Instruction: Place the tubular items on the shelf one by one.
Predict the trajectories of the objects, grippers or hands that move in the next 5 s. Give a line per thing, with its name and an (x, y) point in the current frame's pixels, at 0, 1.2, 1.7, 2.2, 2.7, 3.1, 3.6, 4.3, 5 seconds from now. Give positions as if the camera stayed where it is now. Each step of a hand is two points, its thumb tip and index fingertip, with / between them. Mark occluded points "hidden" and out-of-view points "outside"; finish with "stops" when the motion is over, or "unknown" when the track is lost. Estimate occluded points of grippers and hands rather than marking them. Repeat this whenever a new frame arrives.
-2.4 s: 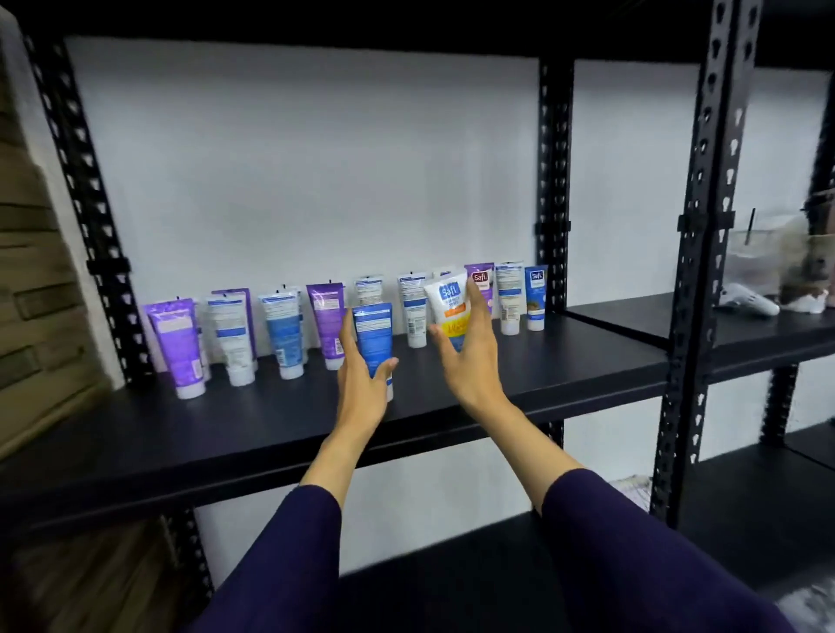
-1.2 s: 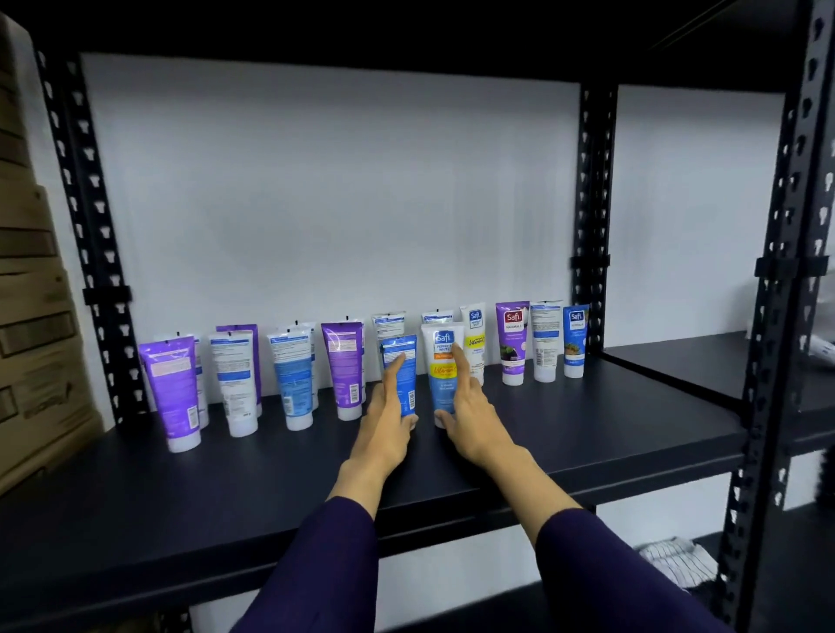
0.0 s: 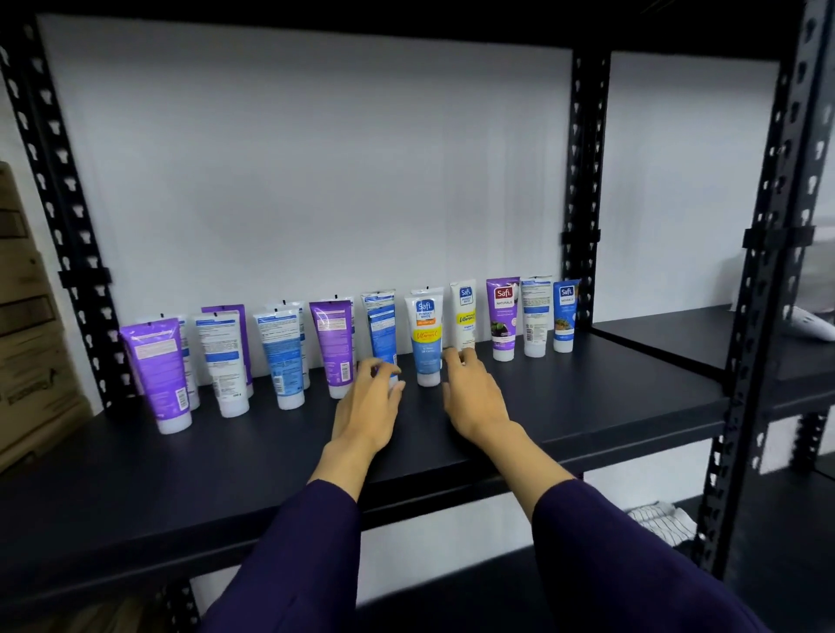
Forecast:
white and light blue Safi tube: hidden outside outside outside outside outside outside (715, 563) (464, 368)
small dark blue Safi tube: hidden outside outside outside outside outside outside (767, 550) (531, 327)
left hand: (400, 378)/(395, 361) outside outside outside outside outside outside (722, 600)/(701, 506) (492, 394)/(457, 327)
right hand: (450, 385)/(445, 349) outside outside outside outside outside outside (777, 587)/(799, 540) (537, 369)/(557, 312)

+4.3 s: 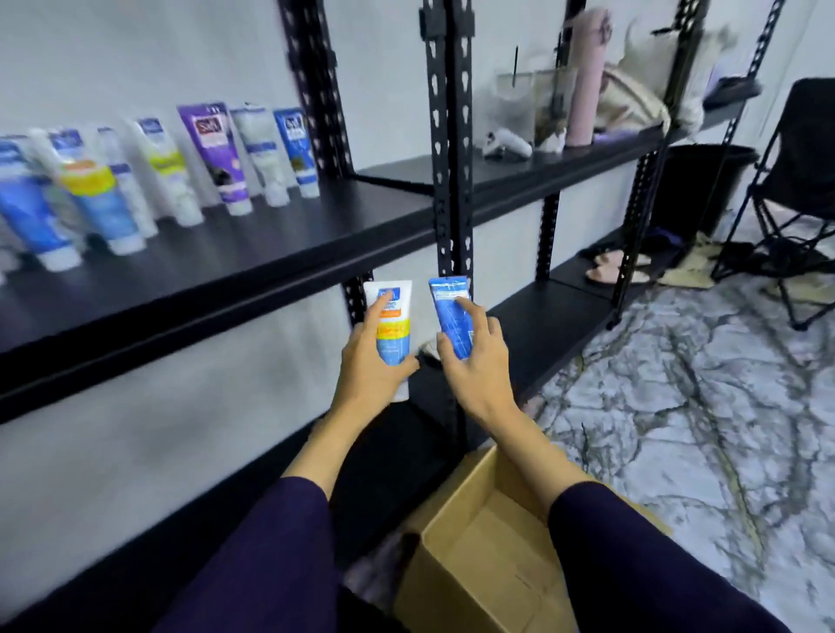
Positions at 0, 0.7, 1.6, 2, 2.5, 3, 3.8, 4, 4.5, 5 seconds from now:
white and light blue Safi tube: (391, 330) (73, 190) (120, 174) (147, 165) stops
small dark blue Safi tube: (454, 316) (221, 150) (243, 190) (242, 184) (248, 185) (252, 188) (249, 166) stops
white and light blue Safi tube: (603, 613) (603, 613) (603, 613) (603, 613) (603, 613) (603, 613) (603, 613) (603, 613) (603, 613) (575, 586)
left hand: (412, 359)/(393, 292) (143, 223)/(43, 132) (169, 231)/(78, 129) (185, 219)/(115, 136) (187, 217)/(120, 136) (183, 215)/(125, 141) (221, 177)/(217, 160) (344, 179)/(353, 179) (551, 400)/(550, 407) (535, 542)/(538, 546)
right hand: (441, 334)/(458, 296) (178, 177)/(179, 95) (203, 226)/(195, 126) (209, 213)/(205, 126) (210, 207)/(205, 129) (215, 203)/(203, 135) (291, 183)/(296, 162) (416, 210)/(422, 199) (604, 411)/(598, 408) (586, 563)/(588, 559)

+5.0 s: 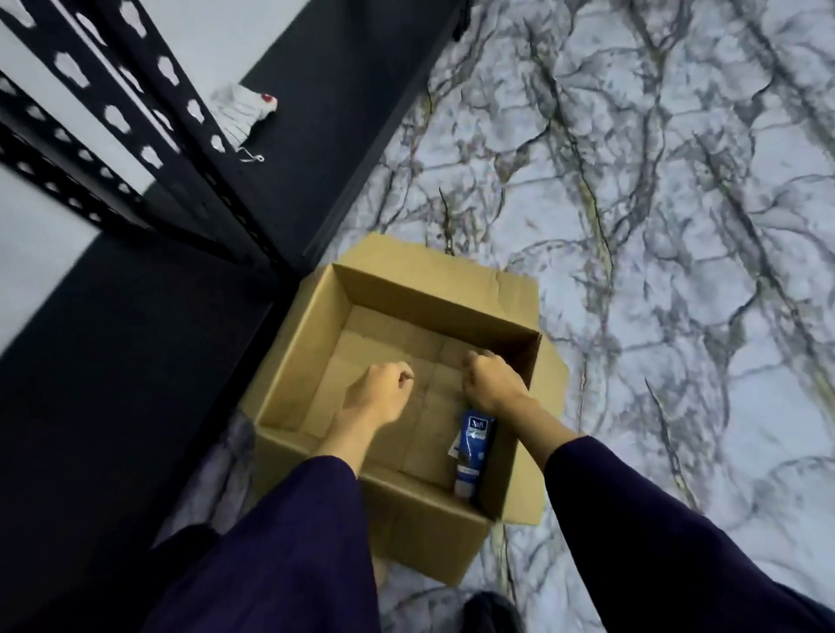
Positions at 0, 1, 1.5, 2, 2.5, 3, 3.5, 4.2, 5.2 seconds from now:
white and light blue Safi tube: (464, 425) (393, 364) (351, 345) (312, 325) (276, 293) hidden hidden hidden hidden
small dark blue Safi tube: (472, 452) (472, 452) (472, 452) (446, 434) (390, 322) hidden hidden hidden hidden
left hand: (408, 377)/(413, 376) (381, 364)/(351, 357) (354, 313)/(312, 293) (335, 313)/(308, 288) (329, 264)/(301, 232) unknown
right hand: (467, 374)/(468, 364) (417, 354)/(419, 357) (417, 379)/(423, 368) (441, 460)/(449, 411) (371, 329)/(387, 275) unknown

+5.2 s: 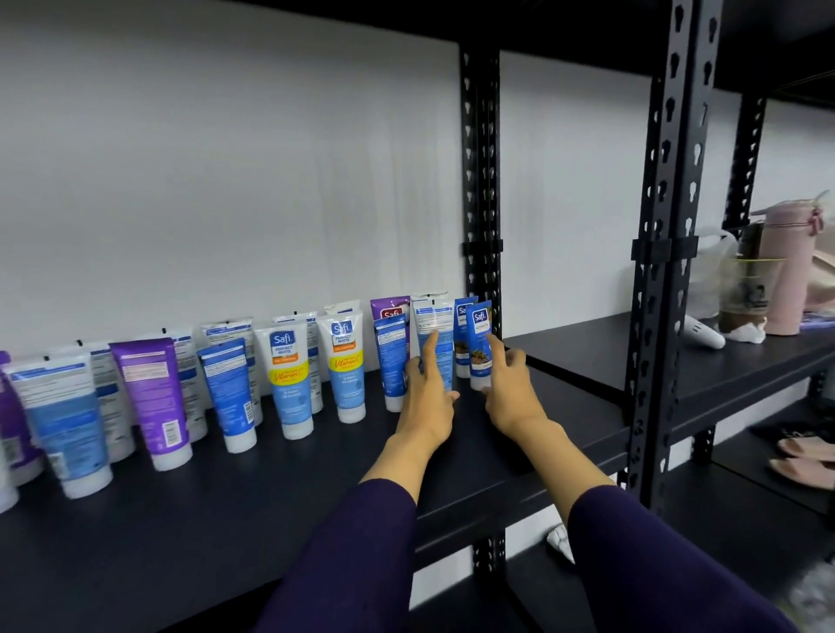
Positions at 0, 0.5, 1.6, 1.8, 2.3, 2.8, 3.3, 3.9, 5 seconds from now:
white Safi tube with yellow band: (4, 483) (4, 483) outside outside outside outside outside outside outside
left hand: (452, 393)/(436, 332) (266, 434)/(270, 409) outside outside outside outside outside outside outside
right hand: (492, 398)/(486, 339) (329, 418)/(327, 404) outside outside outside outside outside outside outside

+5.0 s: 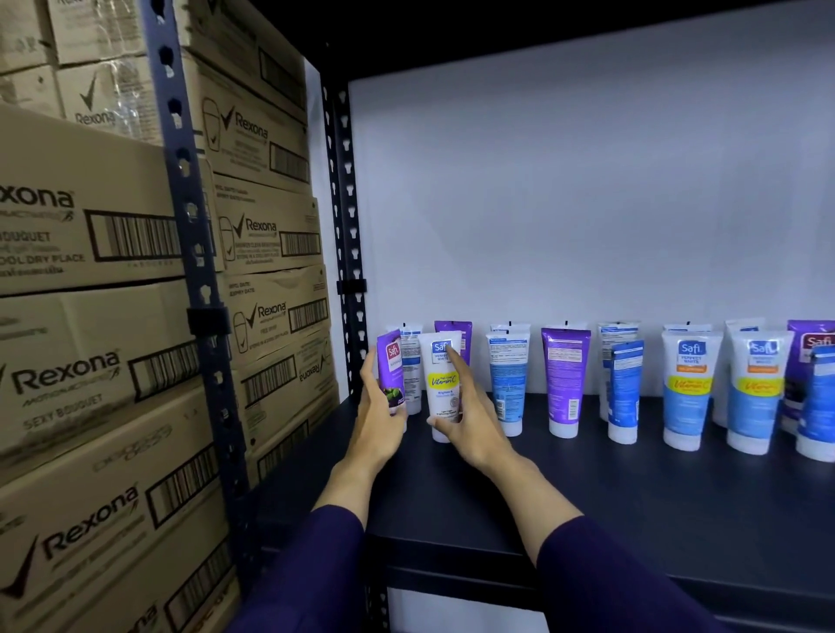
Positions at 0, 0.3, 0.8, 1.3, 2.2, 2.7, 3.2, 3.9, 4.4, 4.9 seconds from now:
left hand: (404, 407)/(375, 343) (396, 411)/(380, 341) (400, 420)/(382, 348) (454, 398)/(442, 354) (523, 398)/(500, 343) (515, 411)/(492, 352) (520, 412)/(488, 346) (523, 422)/(494, 349) (526, 425)/(504, 361) (624, 413)/(619, 361)
right hand: (432, 419)/(450, 346) (438, 422)/(446, 345) (448, 418)/(448, 348) (528, 399)/(537, 357) (547, 403)/(586, 348) (533, 415)/(572, 343) (544, 415)/(571, 350) (554, 421)/(570, 353) (567, 420)/(584, 360) (688, 427)/(717, 365)

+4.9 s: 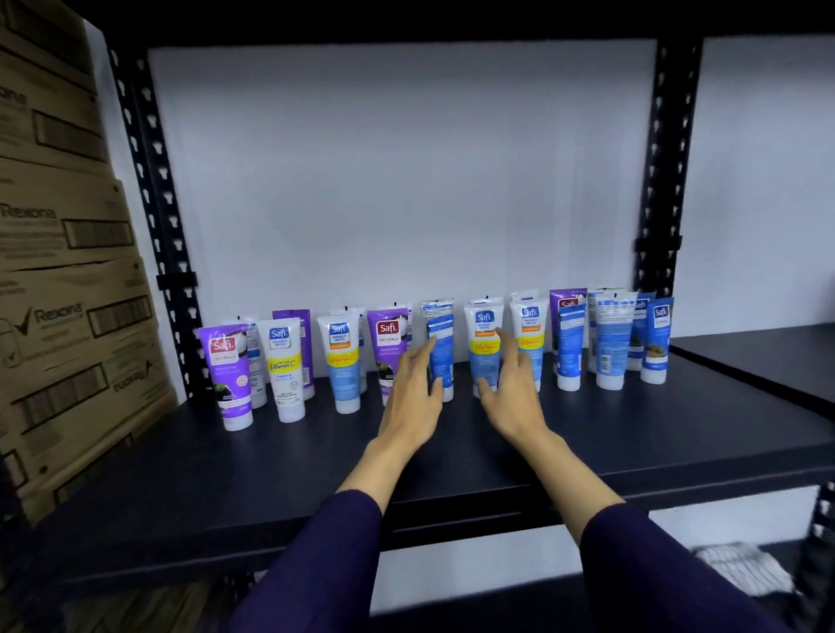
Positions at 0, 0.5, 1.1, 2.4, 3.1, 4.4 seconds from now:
left hand: (436, 374)/(431, 332) (445, 364)/(440, 313) (459, 379)/(432, 313) (455, 387)/(426, 327) (453, 388)/(428, 329) (602, 375)/(576, 316)
right hand: (483, 379)/(500, 327) (488, 371)/(501, 311) (479, 372)/(505, 317) (475, 377)/(514, 314) (484, 377)/(514, 317) (613, 356)/(644, 310)

